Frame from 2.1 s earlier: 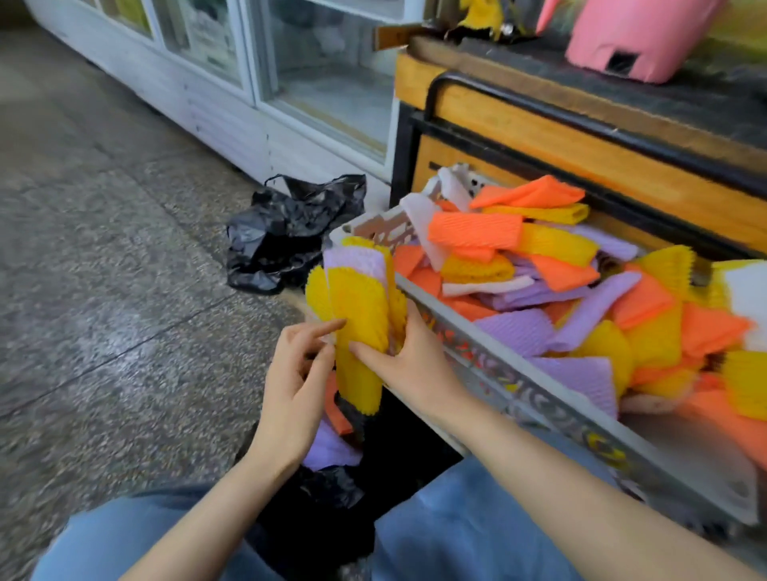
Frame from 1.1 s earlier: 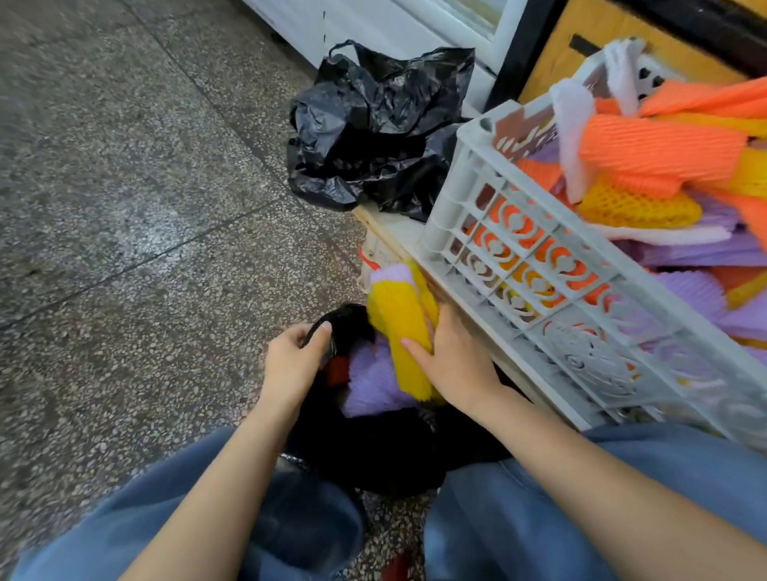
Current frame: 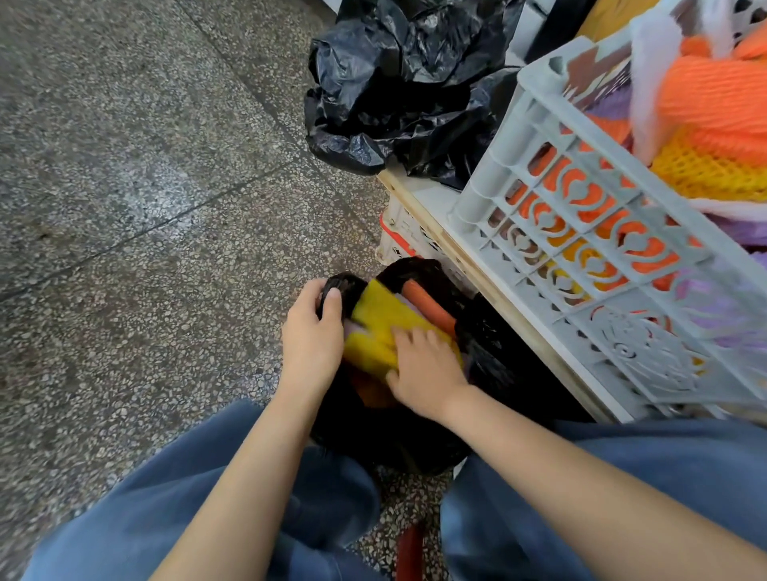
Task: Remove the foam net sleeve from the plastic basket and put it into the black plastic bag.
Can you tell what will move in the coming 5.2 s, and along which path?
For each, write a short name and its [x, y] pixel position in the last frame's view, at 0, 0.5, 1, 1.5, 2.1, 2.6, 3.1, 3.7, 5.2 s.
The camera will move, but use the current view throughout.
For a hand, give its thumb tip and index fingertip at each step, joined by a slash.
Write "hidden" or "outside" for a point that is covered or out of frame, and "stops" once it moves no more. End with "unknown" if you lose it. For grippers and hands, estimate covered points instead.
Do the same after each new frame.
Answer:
black plastic bag: [395, 401] [398, 412] [463, 330] stops
bunch of yellow and purple foam net sleeves: [389, 329] [388, 358] [442, 374] [442, 374] [442, 374] [442, 374] [442, 374] [442, 374] hidden
left hand: [334, 286]/[340, 292] [345, 292]/[349, 292] [436, 297]/[439, 280] outside outside outside unknown
right hand: [390, 366]/[396, 326] [383, 368]/[383, 343] [659, 361]/[626, 320] outside outside unknown

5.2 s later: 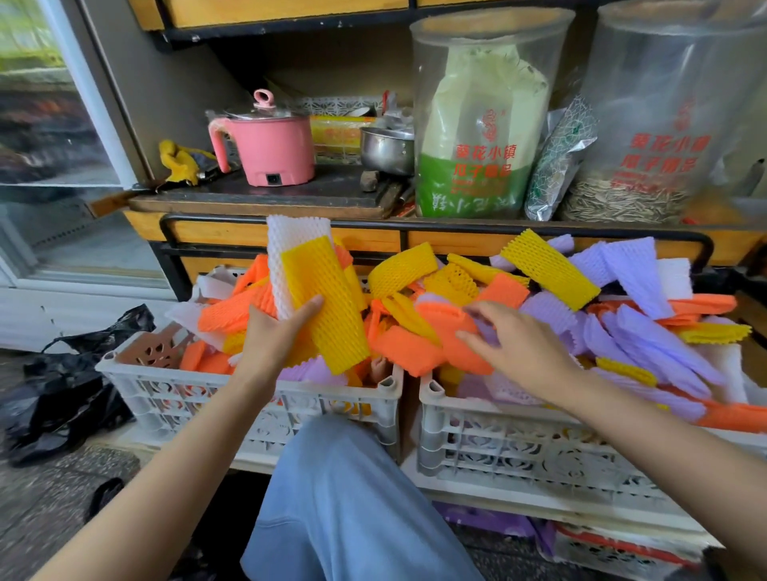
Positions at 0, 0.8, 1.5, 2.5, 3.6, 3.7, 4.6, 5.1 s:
black plastic bag: [108, 503] [108, 503] outside outside [171, 554] stops
bunch of orange, white and yellow foam net sleeves: [314, 294] [101, 371] [117, 462] [151, 553] [158, 548] stops
bunch of orange, yellow and purple foam net sleeves: [237, 305] [237, 305] [237, 305] [237, 305] [237, 305] [237, 305] [253, 283] [206, 280]
left hand: [320, 295]/[288, 281] [102, 431]/[87, 395] [108, 534]/[106, 521] [51, 532]/[50, 524] [146, 357]/[144, 351] [180, 327]/[174, 316] [238, 303]/[228, 296] [204, 285]/[202, 283]
right hand: [452, 325]/[455, 303] [84, 422]/[154, 353] [124, 477]/[141, 449] [167, 561]/[144, 540] [244, 331]/[244, 305] [270, 324]/[272, 290] [295, 281]/[299, 278] [212, 285]/[207, 272]

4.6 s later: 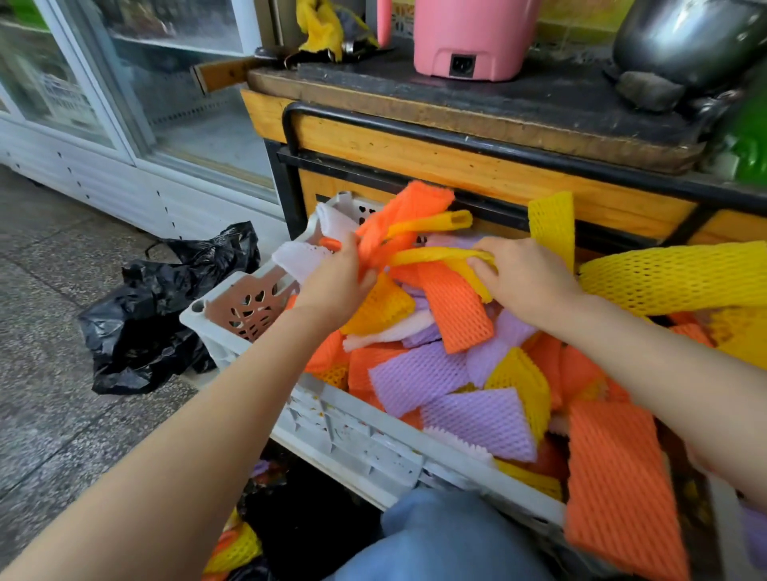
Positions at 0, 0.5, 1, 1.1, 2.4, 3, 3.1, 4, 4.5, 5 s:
black plastic bag: [258, 539] [258, 539] [258, 539] [258, 539] [258, 539] [258, 539] [258, 539] [258, 539] outside outside
bunch of orange, yellow and purple foam net sleeves: [395, 234] [349, 225] [331, 251] [333, 257] [356, 265] [339, 274] [335, 275] [114, 383] [234, 430] [258, 471]
left hand: [372, 262]/[359, 247] [347, 242]/[346, 241] [305, 273]/[288, 257] [306, 280]/[290, 264] [327, 281]/[296, 261] [302, 286]/[276, 265] [295, 288]/[271, 264] [31, 488]/[13, 426] [136, 503]/[130, 465] [145, 506]/[144, 514]
right hand: [469, 251]/[470, 244] [365, 249]/[354, 220] [439, 309]/[455, 273] [447, 322]/[469, 286] [477, 276]/[482, 242] [453, 295]/[455, 260] [457, 280]/[458, 255] outside/[115, 379] [171, 462]/[218, 413] [220, 487]/[259, 446]

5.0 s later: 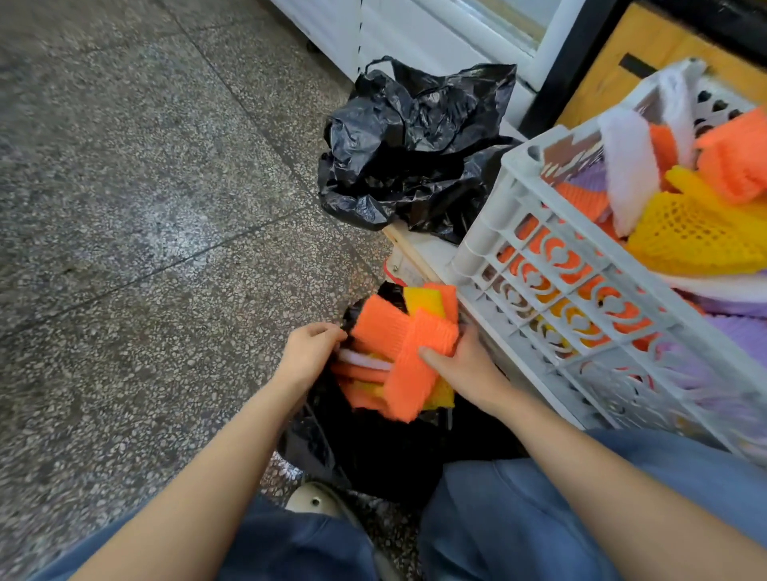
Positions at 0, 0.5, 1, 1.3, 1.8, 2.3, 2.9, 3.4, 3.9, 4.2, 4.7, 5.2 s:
black plastic bag: [372, 425] [367, 437] [378, 421] [363, 419] [352, 414] [390, 407] [424, 387] stops
bunch of orange, yellow and purple foam net sleeves: [410, 345] [368, 324] [370, 370] [384, 374] stops
bunch of orange and yellow foam net sleeves: [733, 168] [733, 168] [733, 168] [733, 168] [733, 168] [733, 168] [733, 168] [719, 169] [683, 97] [763, 127] [690, 147] [616, 123]
wide yellow foam net sleeve: [695, 236] [695, 236] [695, 236] [695, 236] [695, 236] [695, 236] [695, 236] [695, 236] [695, 236] [695, 236] [682, 238] [671, 240]
left hand: [345, 337]/[350, 346] [310, 343]/[308, 362] [320, 357]/[337, 349] [337, 401]/[352, 389] [335, 407]/[354, 388] [358, 410]/[363, 383] [637, 251]/[626, 226] [709, 199]/[720, 161] [716, 115]/[690, 106] outside [759, 155]/[727, 142] [653, 126]/[644, 124]
right hand: [414, 353]/[446, 330] [361, 365]/[391, 312] [335, 436]/[344, 388] [409, 368]/[425, 330] [388, 339]/[399, 353] [481, 372]/[493, 348] outside [739, 247]/outside outside outside outside [670, 253]/[681, 211]

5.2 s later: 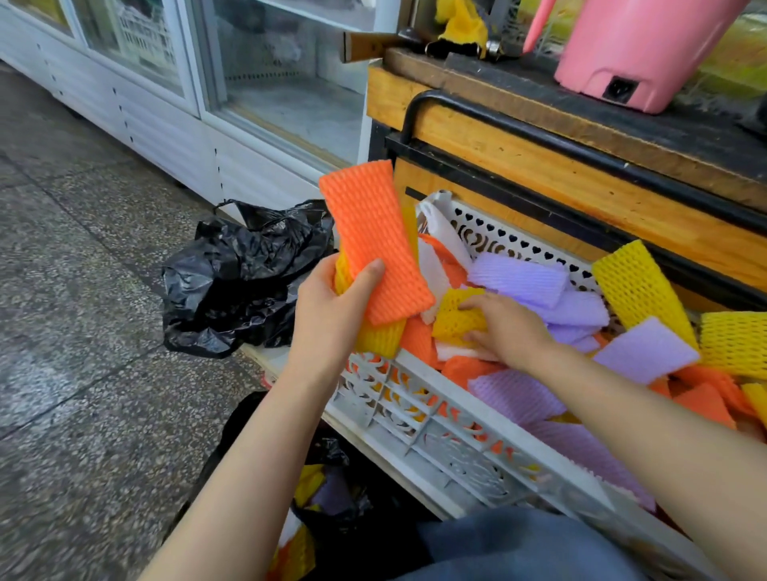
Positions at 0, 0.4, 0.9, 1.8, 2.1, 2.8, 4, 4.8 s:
bunch of orange and yellow foam net sleeves: [375, 252] [385, 265] [401, 244] [413, 256] [415, 258] [412, 260] [313, 268] [281, 420]
wide yellow foam net sleeve: [459, 316] [454, 256] [424, 258] [437, 268] [438, 273] [436, 275] [343, 289] hidden
purple and white foam net sleeves: [515, 393] [515, 393] [515, 393] [509, 379] [496, 349] [508, 365] [437, 278] [316, 420]
left hand: [377, 261]/[376, 258] [389, 273]/[375, 256] [456, 303]/[405, 240] [431, 294]/[386, 261] [431, 297]/[386, 260] [426, 299]/[382, 262] [343, 324]/[278, 279] [233, 510]/[227, 485]
right hand: [461, 327]/[461, 294] [448, 245]/[452, 229] [467, 261]/[443, 232] [485, 348]/[485, 325] [474, 353]/[477, 311] [504, 378]/[509, 334] [408, 279]/[445, 235] [245, 434]/[297, 396]

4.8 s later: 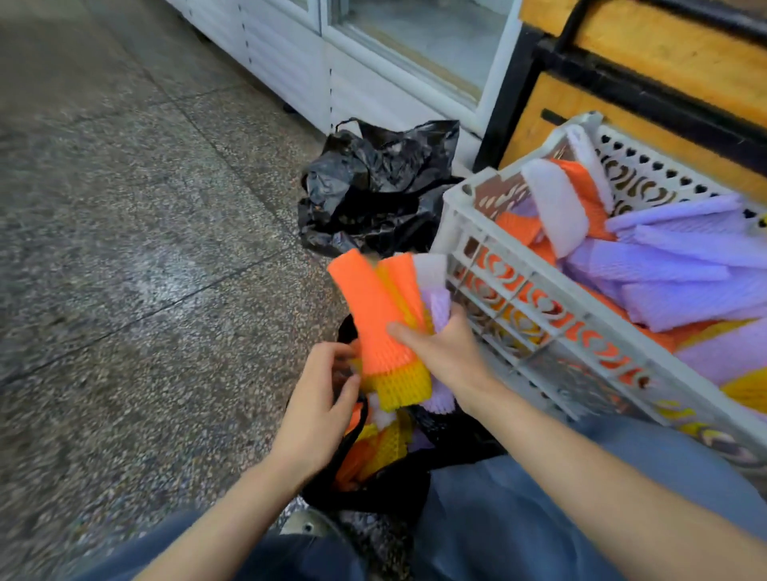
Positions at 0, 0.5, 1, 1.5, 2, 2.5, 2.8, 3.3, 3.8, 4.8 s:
black plastic bag: [378, 449] [362, 452] [362, 425] [354, 425] [363, 422] [360, 419] [358, 426] [415, 425] stops
bunch of orange and yellow foam net sleeves: [389, 326] [365, 318] [395, 383] [369, 422] [378, 443] [372, 437] [372, 437] [382, 420] stops
purple and white foam net sleeves: [436, 323] [403, 326] [402, 363] [383, 392] [406, 417] [397, 413] [398, 418] [406, 406] stops
bunch of purple foam net sleeves: [671, 258] [671, 258] [671, 258] [671, 258] [671, 258] [671, 258] [671, 258] [671, 258] [621, 261] [595, 137]
left hand: [362, 381]/[361, 360] [331, 398]/[329, 406] [289, 363]/[298, 365] [328, 384]/[308, 374] [389, 432]/[394, 408] [418, 459]/[412, 434] [416, 463]/[408, 435] [494, 306]/[496, 288] [561, 227]/[580, 187] [657, 110]/[644, 149]
right hand: [383, 319]/[418, 301] [359, 325]/[371, 313] [408, 408]/[416, 360] [376, 428]/[385, 379] [453, 410]/[453, 384] [444, 364]/[449, 374] [457, 378]/[462, 375] [595, 278]/[586, 247] [661, 274]/[673, 228] [666, 143]/[657, 119]

